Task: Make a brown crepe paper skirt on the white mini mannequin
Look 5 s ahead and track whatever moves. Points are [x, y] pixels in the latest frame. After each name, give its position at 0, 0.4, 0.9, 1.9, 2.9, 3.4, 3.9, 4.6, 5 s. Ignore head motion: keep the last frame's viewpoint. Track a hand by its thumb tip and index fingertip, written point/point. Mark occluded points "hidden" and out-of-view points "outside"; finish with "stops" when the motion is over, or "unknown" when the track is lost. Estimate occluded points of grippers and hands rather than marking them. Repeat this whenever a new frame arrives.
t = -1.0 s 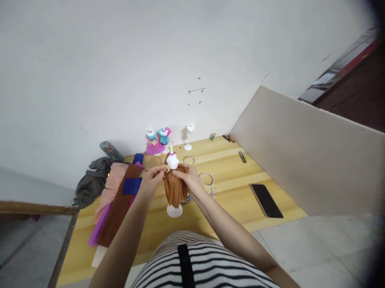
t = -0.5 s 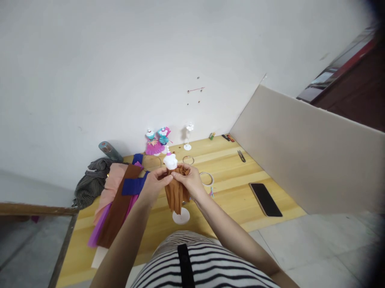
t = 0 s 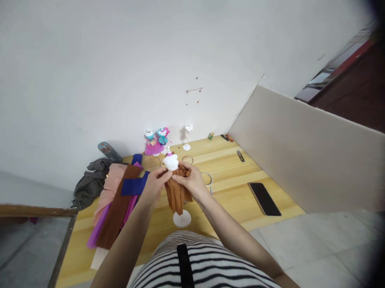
left hand: [174, 172]/[176, 170] [172, 171]/[173, 172] [173, 172]/[175, 171] [174, 174]/[175, 171] [175, 177]/[177, 173] [177, 179]/[179, 175] [174, 177]/[175, 174] [177, 180]/[176, 180] [172, 177]/[173, 176]
right hand: [171, 176]/[173, 165] [178, 172]/[180, 172] [176, 172]/[179, 173] [177, 175]/[180, 175] [178, 178]/[183, 178] stops

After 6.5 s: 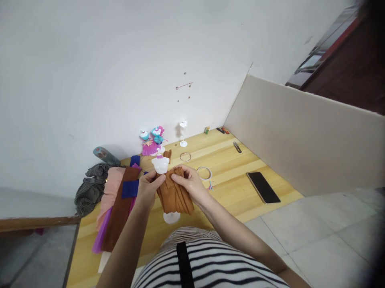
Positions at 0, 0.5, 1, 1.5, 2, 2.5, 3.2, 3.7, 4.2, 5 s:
white mini mannequin: [161, 166] [145, 166] [135, 170] [133, 167] [152, 161] [158, 165] [168, 176] [176, 183] [173, 182] [171, 179]
brown crepe paper piece: [174, 193] [163, 190] [151, 194] [144, 194] [155, 191] [169, 188] [170, 191] [164, 185] stops
blue thread snips: hidden [189, 192] [185, 199] [181, 192] [187, 183] [187, 182] [185, 175] [185, 184] [182, 185] [178, 180]
left hand: [165, 176]/[166, 171] [149, 173]/[149, 172] [139, 174]/[139, 172] [130, 177]/[137, 171] [153, 170]/[153, 169] [161, 171]/[163, 170] [169, 183]/[169, 178] [167, 189]/[166, 178] [169, 188]/[168, 186] [171, 186]/[171, 193]
right hand: [171, 175]/[173, 173] [184, 174]/[181, 172] [191, 199]/[185, 197] [182, 195]/[182, 197] [179, 184]/[178, 185] [180, 179]/[179, 183] [175, 181]/[173, 173] [175, 189]/[173, 181] [172, 186]/[171, 180] [167, 182]/[169, 179]

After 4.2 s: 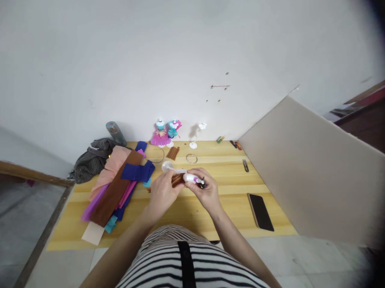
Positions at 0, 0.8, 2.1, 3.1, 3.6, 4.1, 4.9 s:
white mini mannequin: [189, 178] [184, 174] [186, 170] [178, 172] hidden hidden hidden
brown crepe paper piece: [177, 180] [174, 181] [174, 197] [156, 193] [175, 186] [183, 184] [190, 183]
blue thread snips: [202, 184] [194, 177] [195, 170] [189, 172] [203, 177] [206, 173] [212, 182]
left hand: [180, 182]/[179, 180] [180, 181]/[178, 187] [178, 185]/[171, 188] [150, 171]/[157, 170] unknown
right hand: [187, 181]/[187, 175] [179, 176]/[181, 173] [182, 168]/[184, 170] [183, 171]/[186, 162] [192, 180]/[189, 177] [187, 176]/[190, 175] [196, 187]/[193, 174]

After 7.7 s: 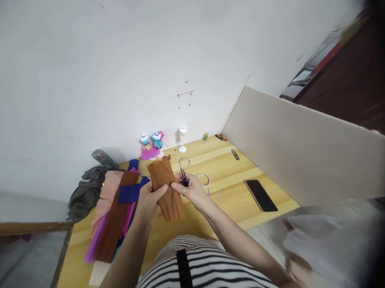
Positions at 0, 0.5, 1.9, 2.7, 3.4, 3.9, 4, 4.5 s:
brown crepe paper piece: [166, 190] [163, 188] [163, 186] [163, 185] [163, 182] [165, 184] stops
blue thread snips: [184, 178] [177, 177] [177, 183] [178, 185] stops
right hand: [171, 184]/[177, 184] [166, 186]/[170, 183] [175, 184]/[189, 193] [176, 186]/[188, 194] stops

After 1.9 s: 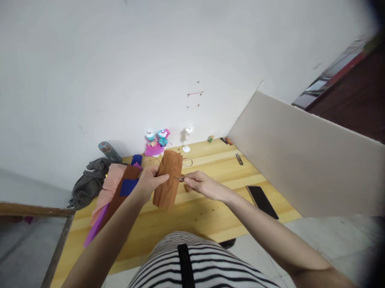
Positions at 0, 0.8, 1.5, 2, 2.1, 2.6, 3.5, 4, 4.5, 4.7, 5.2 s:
left hand: [172, 177]/[173, 173] [175, 177]/[175, 173] [176, 178]/[174, 171] [177, 180]/[176, 172] [178, 180]/[176, 172] [176, 180]/[175, 174] [177, 180]/[175, 172] [178, 180]/[175, 172] [178, 180]/[175, 172] [178, 182]/[174, 173] [177, 183]/[174, 173]
right hand: [181, 179]/[194, 189] [182, 181]/[193, 190] [183, 181]/[193, 189] [184, 183]/[195, 191] [184, 183]/[195, 191] [182, 183]/[192, 191] [182, 183]/[190, 192] [181, 183]/[183, 191] stops

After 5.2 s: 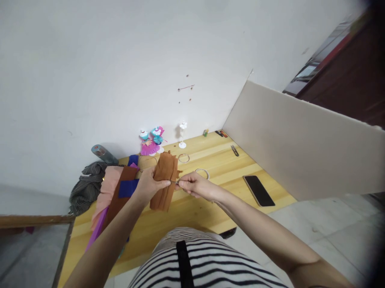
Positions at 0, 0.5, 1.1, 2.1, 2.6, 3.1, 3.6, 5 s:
right hand: [175, 184]/[178, 191] [176, 184]/[178, 191] [177, 184]/[180, 191] [179, 185]/[180, 191] [178, 185]/[188, 192] [179, 186]/[187, 192] [178, 185]/[190, 193] [178, 184]/[190, 191]

